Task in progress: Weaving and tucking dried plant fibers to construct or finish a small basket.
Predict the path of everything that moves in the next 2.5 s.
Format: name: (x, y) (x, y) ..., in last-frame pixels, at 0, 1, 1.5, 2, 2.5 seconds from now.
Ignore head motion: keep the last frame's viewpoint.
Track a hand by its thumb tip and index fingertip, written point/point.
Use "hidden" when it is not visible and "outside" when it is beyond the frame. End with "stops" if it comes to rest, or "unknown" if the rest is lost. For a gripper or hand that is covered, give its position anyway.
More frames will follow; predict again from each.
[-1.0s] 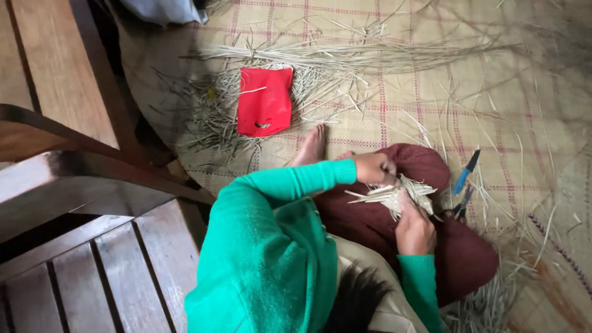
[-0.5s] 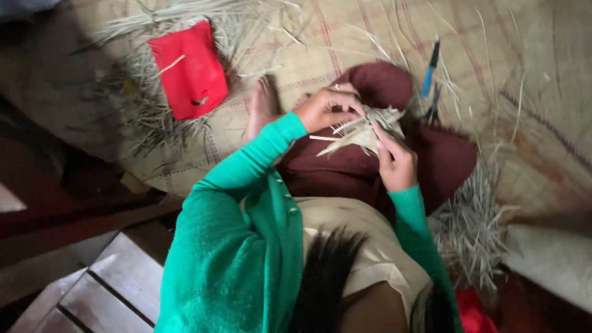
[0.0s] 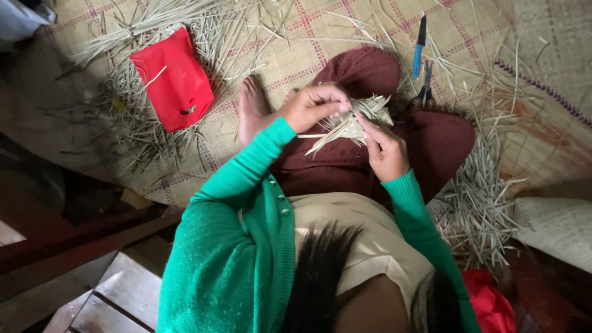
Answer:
left hand: (347, 106)/(350, 105) (336, 114)/(337, 109) (341, 105)/(341, 107) (348, 120)/(346, 118) (344, 117)/(339, 117)
right hand: (365, 133)/(357, 118) (358, 132)/(352, 118) (358, 131)/(351, 117) (355, 135)/(352, 122) (355, 132)/(345, 120)

